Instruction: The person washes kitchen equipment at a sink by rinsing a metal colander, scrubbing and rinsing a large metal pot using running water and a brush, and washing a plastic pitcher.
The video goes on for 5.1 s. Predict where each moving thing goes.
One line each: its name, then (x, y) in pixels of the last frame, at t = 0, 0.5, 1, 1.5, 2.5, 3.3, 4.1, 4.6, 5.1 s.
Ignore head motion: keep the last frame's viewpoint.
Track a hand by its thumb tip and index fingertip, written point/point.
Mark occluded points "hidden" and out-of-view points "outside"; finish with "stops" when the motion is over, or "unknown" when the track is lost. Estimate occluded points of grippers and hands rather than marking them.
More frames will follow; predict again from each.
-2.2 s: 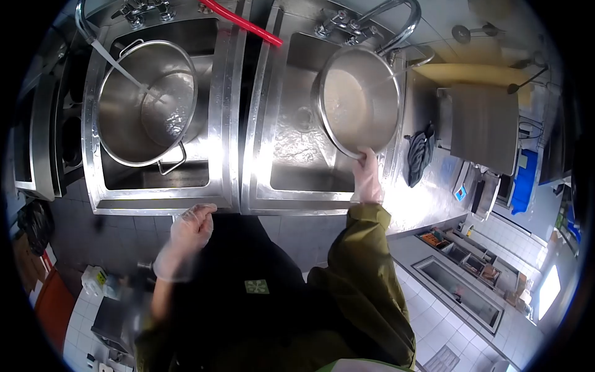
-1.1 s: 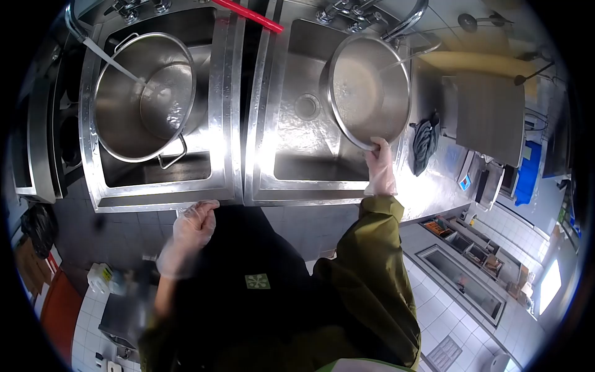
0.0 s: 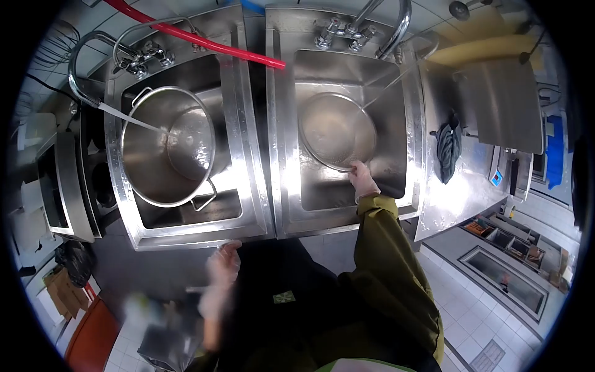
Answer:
perforated metal colander: (337, 131) (335, 137) (325, 126) (325, 126) (325, 126) (325, 126) (325, 126) (325, 126) hidden
white-handled scrub brush with yellow bristles: hidden hidden hidden hidden (178, 159) (186, 132) (187, 165) (198, 140) (187, 156)
left hand: (235, 253)/(237, 244) (205, 244)/(206, 235) (140, 165)/(140, 157) (129, 205)/(132, 196) (123, 237)/(122, 231) (126, 233)/(124, 226) (146, 195)/(136, 191) stops
right hand: (350, 172)/(353, 162) (341, 172)/(341, 166) outside unknown

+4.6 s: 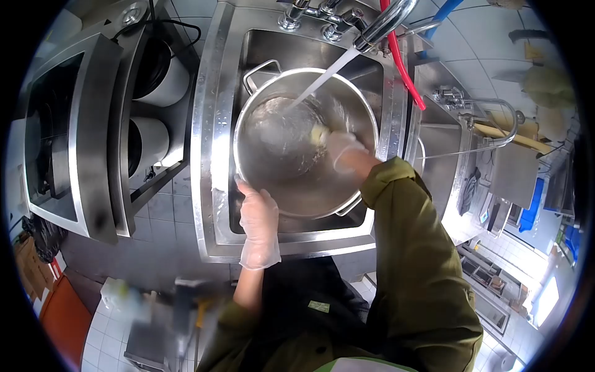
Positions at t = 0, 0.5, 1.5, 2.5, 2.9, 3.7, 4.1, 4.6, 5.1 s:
large steel stockpot: (306, 143) (306, 144) (305, 141) (305, 138) (306, 141) (305, 139) (303, 139) (308, 143) (318, 147)
white-handled scrub brush with yellow bristles: (324, 138) (360, 163) (339, 113) (276, 164) (345, 130) (380, 130) (300, 110) (323, 124) (324, 158)
left hand: (260, 192)/(242, 186) (260, 191)/(235, 180) (264, 189)/(234, 177) (258, 181)/(248, 185) (258, 183)/(239, 177) (257, 178)/(237, 171) (255, 177)/(243, 182) (256, 179)/(244, 182) (318, 244)/(325, 205)
right hand: (333, 148)/(325, 139) (390, 169)/(384, 150) (360, 150)/(354, 135) (296, 164)/(295, 160) (370, 152)/(351, 123) (415, 168)/(389, 144) (301, 130)/(302, 121) (340, 146)/(329, 138) (360, 200)/(347, 197)

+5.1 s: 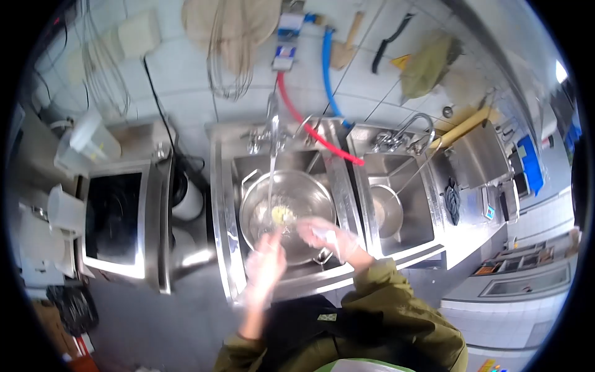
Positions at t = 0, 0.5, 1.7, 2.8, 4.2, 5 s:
large steel stockpot: (288, 217) (288, 217) (290, 218) (285, 222) (300, 238) (285, 308)
white-handled scrub brush with yellow bristles: (288, 219) (320, 250) (398, 88) (371, 83) stops
left hand: (281, 252)/(276, 228) (327, 261)/(334, 245) (289, 228)/(286, 217) (259, 237)/(259, 230) (251, 173)/(256, 183) outside
right hand: (306, 229)/(299, 230) (313, 259)/(308, 247) (403, 50)/(410, 49) (291, 135)/(287, 139) (378, 245)/(375, 250) (391, 241)/(401, 250)

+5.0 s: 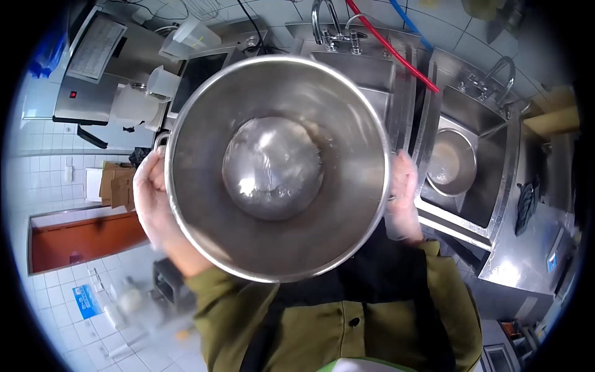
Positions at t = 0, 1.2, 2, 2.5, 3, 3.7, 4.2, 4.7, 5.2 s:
large steel stockpot: (278, 168) (275, 186) (275, 182) (273, 179) (275, 174) (295, 168) (282, 173) (198, 205) (143, 121)
left hand: (154, 153)/(159, 150) (217, 134)/(219, 136) (246, 88)/(241, 88) (253, 85)/(249, 85) (264, 83)/(264, 83) (273, 77)/(270, 78) (212, 123)/(213, 122) (139, 233)/(137, 227) (88, 155)/(92, 146)
right hand: (399, 152)/(404, 168) (365, 177)/(375, 188) (365, 164)/(372, 169) (367, 160)/(371, 164) (366, 164)/(369, 167) (364, 167)/(361, 167) (354, 168)/(356, 173) (203, 188)/(208, 201) (131, 90)/(133, 97)

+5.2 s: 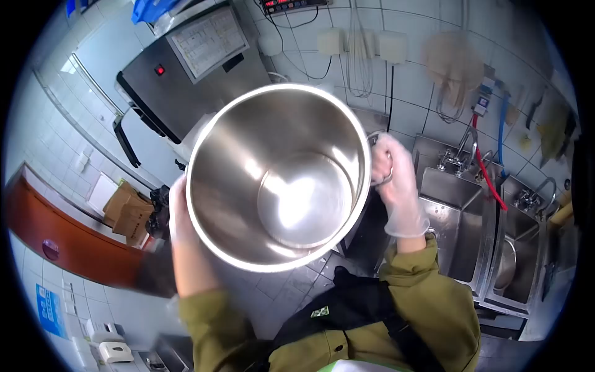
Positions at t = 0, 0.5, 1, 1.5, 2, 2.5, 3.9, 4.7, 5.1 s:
perforated metal colander: (506, 263) (506, 263) (506, 263) (506, 263) (506, 263) (506, 263) (504, 259) (525, 251) (531, 251)
large steel stockpot: (279, 178) (320, 117) (325, 124) (324, 120) (311, 127) stops
translucent plastic pitcher: (287, 103) (287, 103) (284, 99) (293, 101) (218, 52) (436, 158) (446, 270) (472, 248) (466, 253)
left hand: (190, 179)/(202, 170) (245, 93)/(251, 98) (257, 85)/(260, 87) (267, 89)/(264, 87) (190, 74)/(190, 71) (441, 148)/(441, 142) (488, 247)/(483, 232) (521, 238)/(513, 230) (515, 240)/(506, 229)
right hand: (382, 141)/(389, 155) (373, 99)/(372, 102) (361, 105)/(356, 106) (349, 99)/(349, 103) (370, 127)/(368, 127) (460, 284)/(454, 284) (501, 281)/(499, 281) (525, 279)/(522, 276) (534, 272)/(529, 270)

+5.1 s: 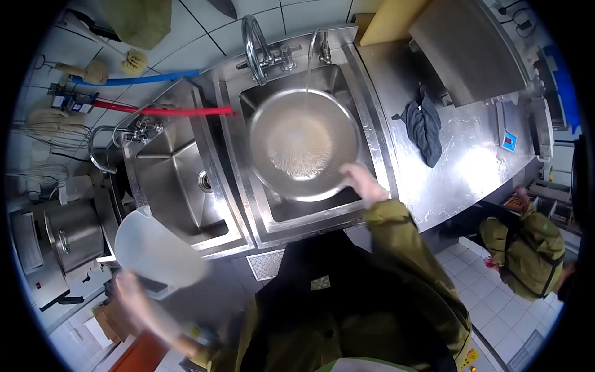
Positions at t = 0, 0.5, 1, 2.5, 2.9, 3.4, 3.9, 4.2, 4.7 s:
perforated metal colander: (304, 145) (307, 134) (316, 156) (342, 115) (388, 105) (412, 123) (412, 130) (412, 135) (410, 142)
translucent plastic pitcher: (158, 253) (161, 242) (163, 217) (241, 181) (302, 129) (308, 107) (307, 114) (308, 117) (308, 122)
left hand: (127, 271)/(114, 269) (134, 263)/(120, 260) (132, 252)/(120, 245) (222, 206)/(221, 199) (292, 145)/(294, 142) (299, 134)/(300, 131) (298, 141)/(299, 137) (298, 143)/(298, 137) (297, 147)/(295, 140)
right hand: (345, 165)/(338, 161) (342, 162)/(342, 161) (356, 170)/(349, 173) (381, 145)/(377, 146) (425, 147)/(422, 147) (445, 171)/(441, 169) (442, 179)/(438, 176) (442, 183)/(437, 179) (440, 190)/(436, 186)

